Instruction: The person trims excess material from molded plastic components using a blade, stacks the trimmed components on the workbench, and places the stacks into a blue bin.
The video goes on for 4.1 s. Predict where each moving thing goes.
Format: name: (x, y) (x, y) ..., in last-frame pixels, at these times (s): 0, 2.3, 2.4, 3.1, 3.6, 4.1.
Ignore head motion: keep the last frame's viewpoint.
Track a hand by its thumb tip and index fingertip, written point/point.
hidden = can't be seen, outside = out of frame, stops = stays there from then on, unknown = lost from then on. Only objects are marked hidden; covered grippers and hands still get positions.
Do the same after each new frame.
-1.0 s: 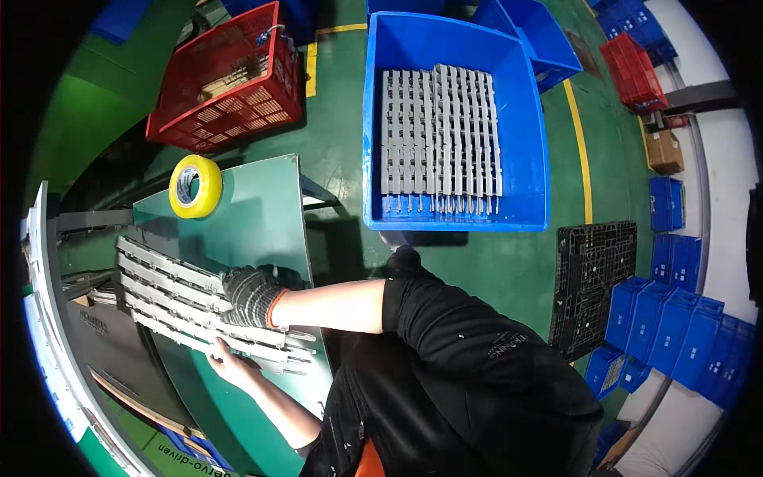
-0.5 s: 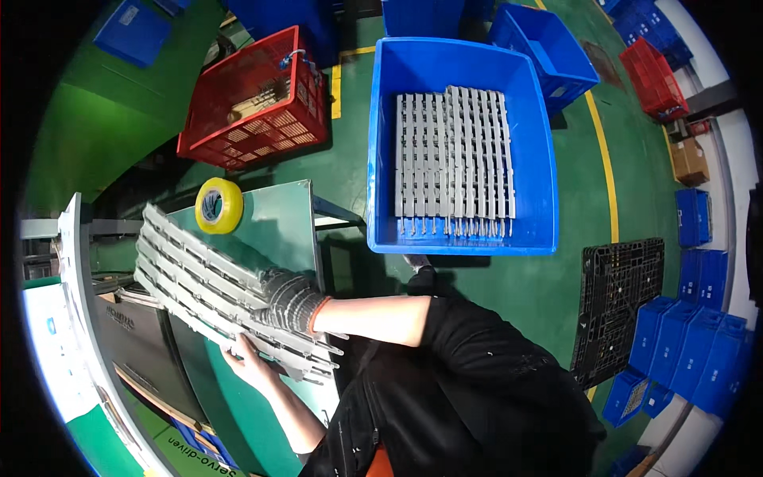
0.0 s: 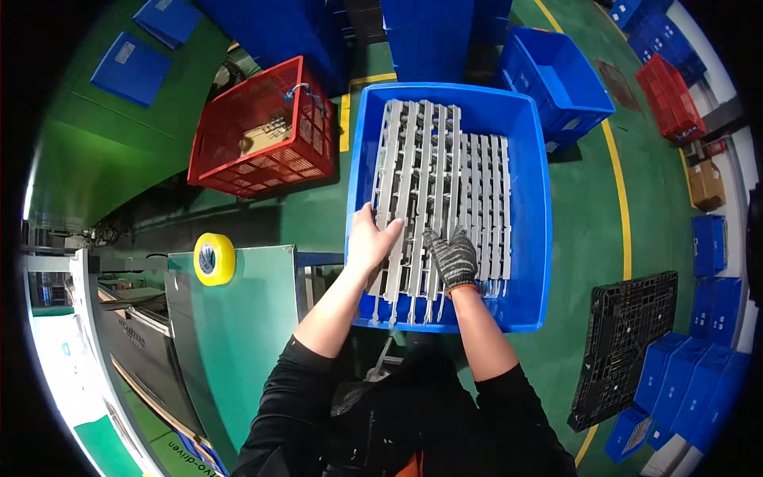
small metal trimming blade: hidden (305, 466) (305, 466) (307, 444) (347, 346) (292, 370)
right hand: (423, 233)/(456, 230) (289, 368)/(288, 366) (284, 403)/(284, 400) (321, 431)/(321, 427) (364, 346)/(365, 346) (312, 361)/(313, 360)

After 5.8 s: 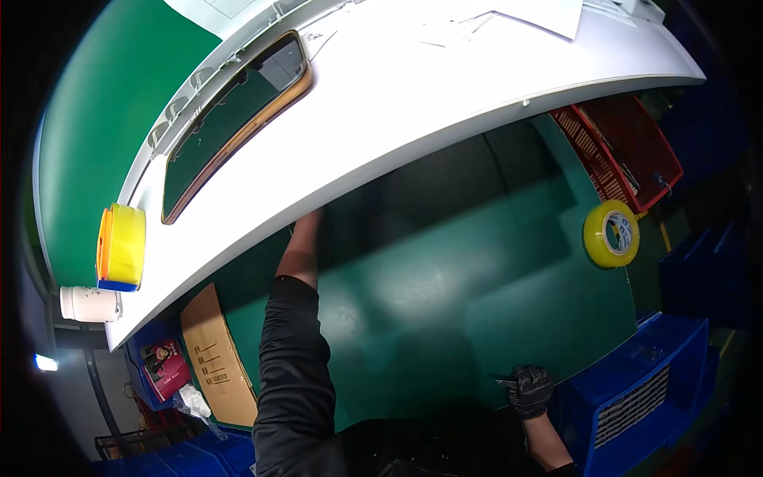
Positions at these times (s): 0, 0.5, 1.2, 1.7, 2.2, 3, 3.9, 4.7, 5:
small metal trimming blade: (507, 380) (508, 381) (504, 378) (496, 356) (435, 355) (443, 384) (344, 437) (402, 448) (398, 456)
gray molded plastic rail: hidden hidden (352, 197) (350, 319) (370, 323) (382, 311) (361, 444) (383, 448) (385, 448)
gray molded plastic rail: hidden hidden (371, 199) (363, 340) (367, 352) stops
left hand: (315, 191)/(305, 174) (294, 232)/(287, 219) (378, 247)/(375, 242) (397, 385)/(394, 383) (379, 347)/(358, 335) (378, 328)/(373, 321) (343, 453)/(360, 430) (380, 460)/(390, 436) (381, 459)/(391, 438)
right hand: (513, 380)/(518, 368) (512, 378)/(517, 370) (514, 374)/(518, 364) (510, 341)/(513, 335) (447, 347)/(447, 345) (445, 370)/(445, 369) (360, 418)/(365, 417) (426, 432)/(425, 422) (426, 438)/(421, 430)

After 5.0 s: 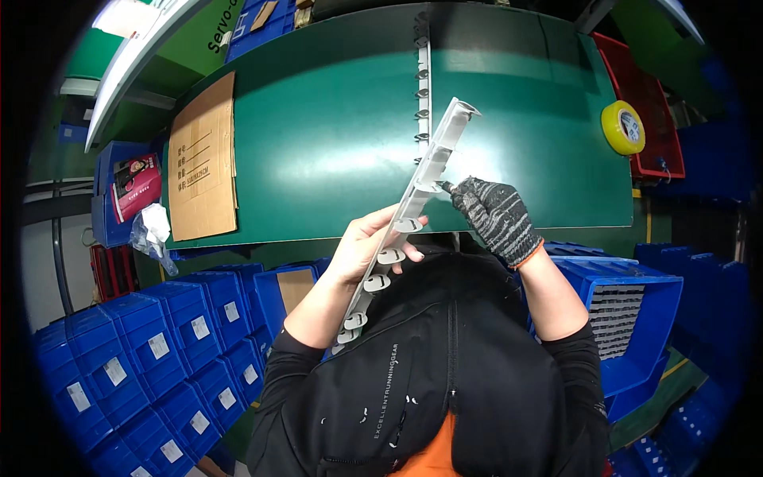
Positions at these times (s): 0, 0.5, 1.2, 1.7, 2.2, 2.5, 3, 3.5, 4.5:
small metal trimming blade: (446, 186) (442, 202) (495, 158) (471, 167) (462, 178) (507, 159) (431, 194) (484, 144) (467, 162)
gray molded plastic rail: (405, 215) (402, 212) (433, 210) (446, 187) (453, 189) (417, 185) (418, 175) (459, 144) (412, 151)
left hand: (399, 226)/(412, 207) (399, 217)/(413, 198) (406, 215)/(434, 201) (394, 224)/(413, 211) (401, 225)/(419, 214) (408, 211)/(414, 210) (420, 214)/(413, 207) (384, 209)/(382, 184) (390, 195)/(393, 200)
right hand: (465, 196)/(457, 190) (450, 211)/(458, 206) (498, 150)/(469, 154) (485, 165)/(475, 171) (465, 181)/(460, 188) (508, 164)/(492, 175) (441, 204)/(442, 199) (465, 156)/(461, 157) (473, 168)/(459, 186)

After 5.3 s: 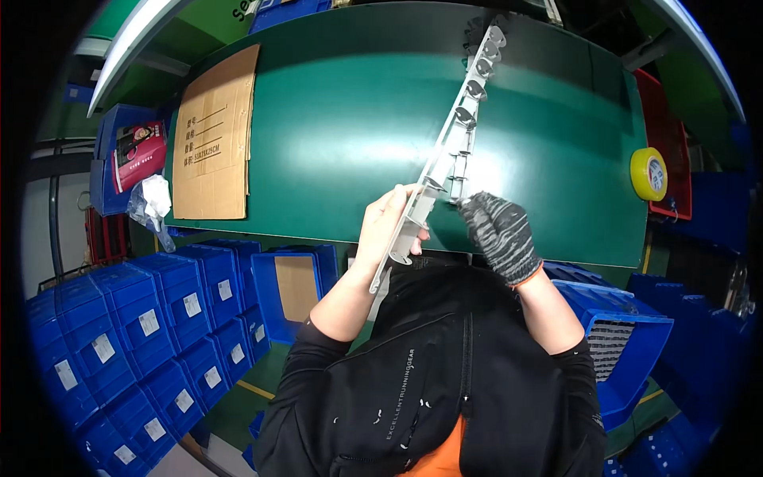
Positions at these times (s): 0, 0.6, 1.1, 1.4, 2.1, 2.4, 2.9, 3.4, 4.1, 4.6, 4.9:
small metal trimming blade: (459, 203) (468, 147) (494, 190) (460, 228) (429, 221) (435, 223) (475, 213) (444, 218) (480, 205) (521, 197) (507, 184)
gray molded plastic rail: (447, 149) (399, 111) (405, 123) stops
gray molded plastic rail: (463, 149) (467, 102) (444, 144) (385, 195) (386, 274) (386, 282) (387, 279) (393, 276) (400, 254) (239, 238) (353, 204)
left hand: (402, 187)/(425, 192) (376, 170)/(391, 170) (345, 131)/(350, 121) (263, 104)/(285, 96) (415, 194)/(420, 205) (426, 204)/(431, 214) (428, 202)/(433, 216) (432, 202)/(438, 210) (435, 207)/(434, 208) (75, 263)/(90, 272) (165, 248)/(192, 266)
right hand: (471, 207)/(468, 204) (461, 158)/(475, 148) (492, 205)/(480, 201) (460, 243)/(447, 243) (438, 239)/(444, 232) (444, 242)/(447, 235) (473, 228)/(472, 226) (445, 242)/(445, 233) (459, 221)/(454, 232) (487, 205)/(487, 200) (485, 179)/(473, 178)

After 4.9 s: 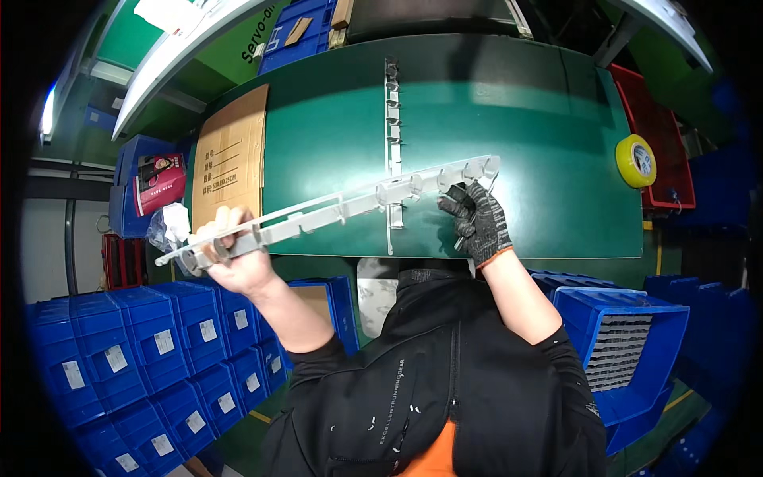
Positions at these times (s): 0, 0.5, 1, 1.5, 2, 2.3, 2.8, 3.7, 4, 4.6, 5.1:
small metal trimming blade: (490, 187) (527, 148) (436, 202) (415, 221) (421, 216) (430, 206) (436, 189) (474, 174) (484, 165) (473, 176) (443, 201)
gray molded plastic rail: (346, 205) (422, 226) (389, 232) (391, 229) (388, 233) (391, 234) (400, 219) (425, 229) (428, 211) (448, 134) (466, 132)
left hand: (187, 244)/(209, 262) (331, 234)/(353, 232) (386, 189)/(415, 204) (390, 187)/(413, 198) (389, 192)/(416, 202) (392, 191)/(416, 204) (405, 196)/(399, 212) (431, 199)/(433, 210) (412, 204)/(417, 197) (376, 218)/(383, 236) (414, 201)/(419, 217)
right hand: (469, 184)/(459, 186) (500, 156)/(493, 164) (442, 210)/(448, 206) (425, 225)/(434, 223) (430, 227)/(436, 224) (435, 220)/(443, 218) (453, 199)/(444, 200) (462, 186)/(456, 189) (470, 176)/(463, 180) (484, 179)/(477, 175) (456, 213)/(449, 211)

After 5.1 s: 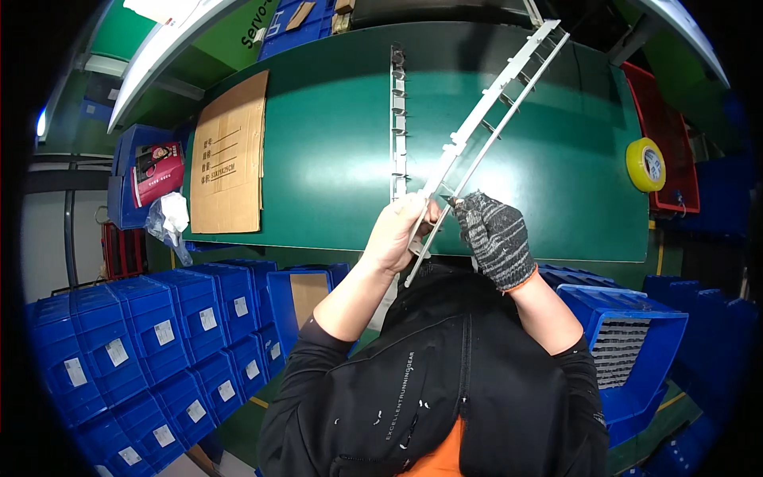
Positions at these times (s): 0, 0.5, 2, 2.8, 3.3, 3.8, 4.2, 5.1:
small metal trimming blade: (452, 200) hidden hidden hidden hidden hidden (532, 187) hidden
gray molded plastic rail: (398, 129) (398, 129) (389, 122) (483, 166) (485, 175) (487, 176) (505, 153) (548, 139)
gray molded plastic rail: (479, 129) (472, 129) (285, 117) (453, 163) (456, 169) (456, 170) (462, 156) (533, 137)
left hand: (422, 199)/(426, 216) (432, 202)/(429, 211) (319, 219)/(305, 204) (444, 202)/(452, 194) (445, 208)/(453, 198) (445, 209)/(453, 199) (459, 201)/(459, 186) (549, 154)/(529, 142)
right hand: (465, 214)/(458, 210) (470, 227)/(461, 239) (451, 205)/(452, 192) (494, 213)/(487, 208) (494, 221)/(488, 214) (494, 222)/(488, 213) (510, 203)/(518, 188) (512, 242)/(517, 231)

